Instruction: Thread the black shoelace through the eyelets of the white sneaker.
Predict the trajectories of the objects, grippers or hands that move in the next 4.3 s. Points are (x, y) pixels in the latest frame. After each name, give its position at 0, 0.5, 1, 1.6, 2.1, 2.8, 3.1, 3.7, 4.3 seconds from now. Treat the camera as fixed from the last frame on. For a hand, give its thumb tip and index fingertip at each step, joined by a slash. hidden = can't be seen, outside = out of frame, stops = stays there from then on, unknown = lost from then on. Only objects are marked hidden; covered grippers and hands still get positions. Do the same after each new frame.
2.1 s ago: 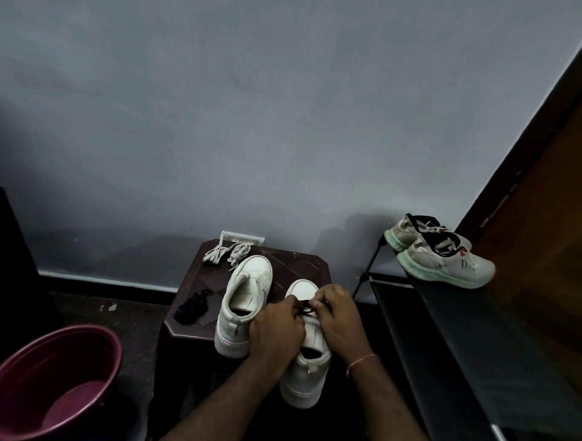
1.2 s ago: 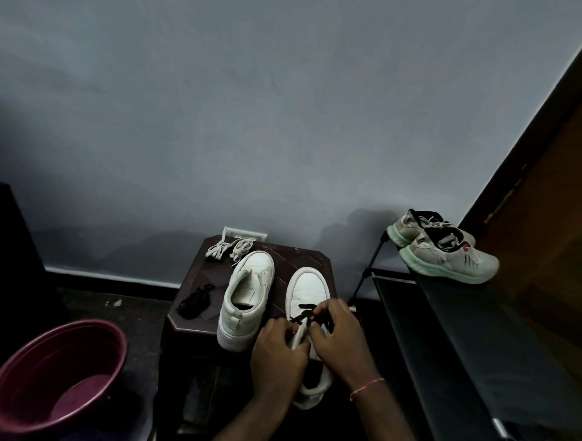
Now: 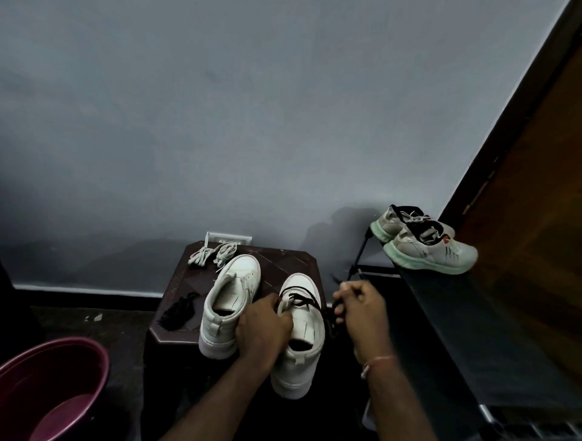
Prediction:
white sneaker: (299, 335) (304, 348) (302, 347) (299, 347) (298, 347) (297, 339) (300, 339) (303, 344) (303, 351)
black shoelace: (314, 304) (303, 309) (304, 312) (307, 309) (287, 275) (262, 276) (291, 306) (309, 315) (315, 320)
left hand: (288, 302)/(279, 309) (292, 328)/(287, 318) (296, 325)/(301, 302) (291, 297)/(293, 305) (264, 217)/(247, 219) (308, 297)/(289, 288) (289, 313)/(262, 322) (298, 307)/(299, 311) (306, 314)/(322, 311)
right hand: (340, 286)/(338, 291) (308, 242)/(312, 222) (310, 342)/(310, 313) (316, 339)/(313, 305) (314, 337)/(311, 305) (317, 341)/(302, 307) (318, 335)/(319, 324) (321, 337)/(324, 332) (319, 345)/(319, 311)

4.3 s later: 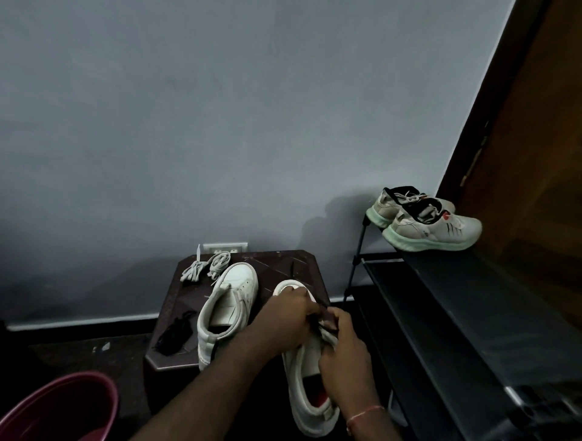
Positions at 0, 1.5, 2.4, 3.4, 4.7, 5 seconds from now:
white sneaker: (308, 358) (307, 359) (306, 359) (304, 356) (302, 357) (295, 354)
black shoelace: (317, 323) (301, 325) (304, 320) (297, 315) (296, 316) (281, 312)
left hand: (307, 317)/(324, 311) (299, 302)/(299, 306) (294, 304)/(304, 290) (284, 283)/(291, 284) (293, 295)/(296, 292) (242, 266)/(245, 267)
right hand: (325, 349)/(320, 312) (326, 343)/(322, 303) (319, 329)/(318, 309) (325, 331)/(328, 307) (325, 328)/(326, 314) (318, 331)/(325, 312)

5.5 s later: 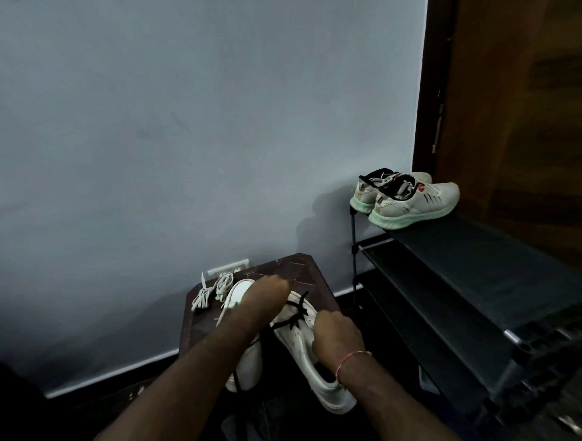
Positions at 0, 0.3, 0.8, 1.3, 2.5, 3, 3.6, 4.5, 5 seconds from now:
black shoelace: (295, 315) (296, 313) (275, 293) (293, 315) (293, 317) (281, 310) (294, 315) (298, 312) (295, 309)
left hand: (275, 294)/(278, 294) (292, 307)/(292, 304) (222, 262)/(219, 257) (295, 302)/(293, 298) (295, 337)/(293, 313) (291, 339)/(267, 298) (289, 337)/(267, 292) (295, 329)/(291, 315) (299, 341)/(291, 306)
right hand: (316, 321)/(321, 319) (311, 317)/(318, 318) (306, 314)/(317, 321) (318, 317)/(317, 317) (306, 322)/(300, 305) (289, 322)/(285, 318) (307, 313)/(308, 309) (307, 292)/(305, 292) (299, 301)/(291, 298)

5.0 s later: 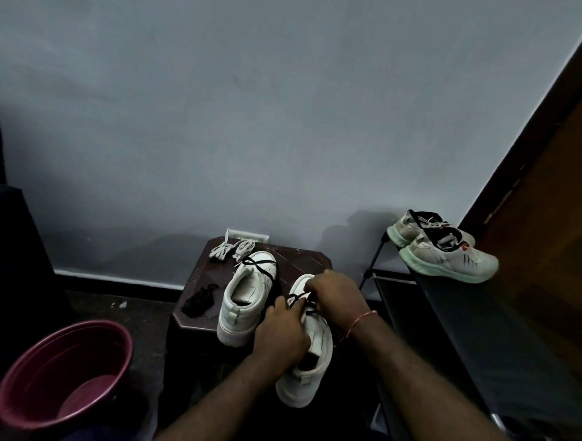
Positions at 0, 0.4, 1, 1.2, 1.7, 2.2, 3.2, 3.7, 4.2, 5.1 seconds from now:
black shoelace: (306, 299) (314, 303) (319, 300) (317, 303) (310, 305) (310, 304) (317, 304) (310, 307) (320, 285) (319, 276)
left hand: (300, 328)/(304, 294) (298, 327)/(305, 297) (298, 327)/(303, 297) (298, 327)/(303, 297) (298, 327)/(303, 300) (298, 329)/(304, 301) (297, 332)/(301, 307) (295, 330)/(302, 305) (300, 330)/(303, 303) (298, 326)/(302, 299)
right hand: (314, 294)/(306, 288) (335, 294)/(329, 281) (350, 265)/(350, 265) (335, 282)/(328, 275) (320, 303)/(309, 301) (328, 297)/(317, 296) (337, 263)/(334, 261) (323, 305)/(312, 301) (360, 246)/(359, 245) (353, 235)/(350, 230)

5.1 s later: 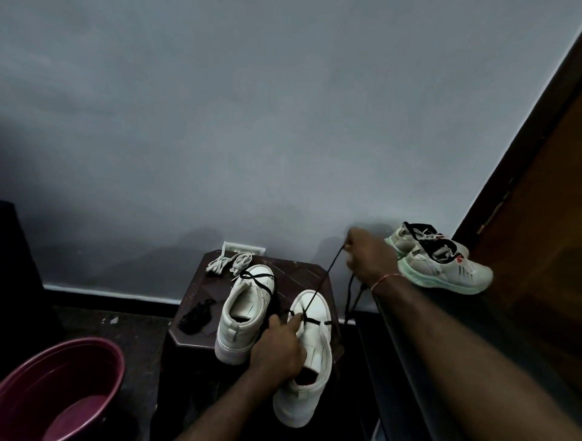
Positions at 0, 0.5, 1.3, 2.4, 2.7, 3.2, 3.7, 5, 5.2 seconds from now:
white sneaker: (308, 357) (308, 358) (310, 354) (298, 327) (298, 327) (298, 327) (296, 336) stops
black shoelace: (317, 290) (312, 316) (283, 302) (354, 310) (373, 312) (355, 336) (358, 313) (340, 306) (350, 301)
left hand: (298, 342)/(301, 313) (295, 344)/(303, 311) (304, 333)/(298, 316) (352, 295)/(363, 288) (369, 325)/(364, 328) (345, 339)/(335, 341) (336, 333)/(335, 335) (328, 315)/(330, 306) (327, 312)/(320, 310)
right hand: (351, 249)/(348, 244) (319, 311)/(302, 284) (290, 297)/(285, 293) (357, 310)/(352, 322) (420, 272)/(407, 292) (357, 330)/(358, 363) (361, 293)/(351, 310) (358, 280)/(345, 276) (341, 296)/(343, 308)

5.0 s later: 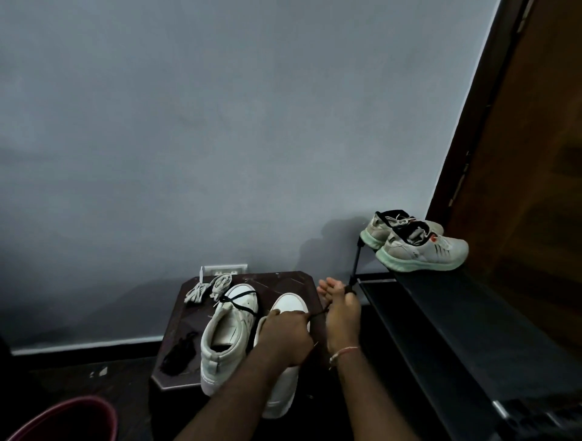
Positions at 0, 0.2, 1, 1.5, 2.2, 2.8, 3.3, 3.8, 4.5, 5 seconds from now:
white sneaker: (283, 355) (281, 352) (279, 351) (282, 353) (280, 352) (282, 351) (275, 343) stops
black shoelace: (323, 312) (334, 304) (331, 329) (338, 278) (322, 292) (325, 350) (327, 361) (333, 363) (333, 379) (245, 384)
left hand: (312, 324)/(314, 313) (311, 321)/(306, 319) (307, 327)/(303, 325) (302, 328)/(306, 316) (303, 320)/(300, 323) (301, 329)/(304, 317) (335, 317)/(333, 350) (336, 338)/(340, 363) (340, 336)/(328, 368) (242, 358)/(250, 365)
right hand: (336, 281)/(323, 280) (324, 300)/(329, 312) (331, 315)/(350, 345) (311, 271)/(320, 277) (306, 289)/(310, 303) (312, 336)/(332, 366) (318, 342)/(310, 381) (337, 340)/(324, 393) (338, 349)/(315, 409) (241, 359)/(220, 362)

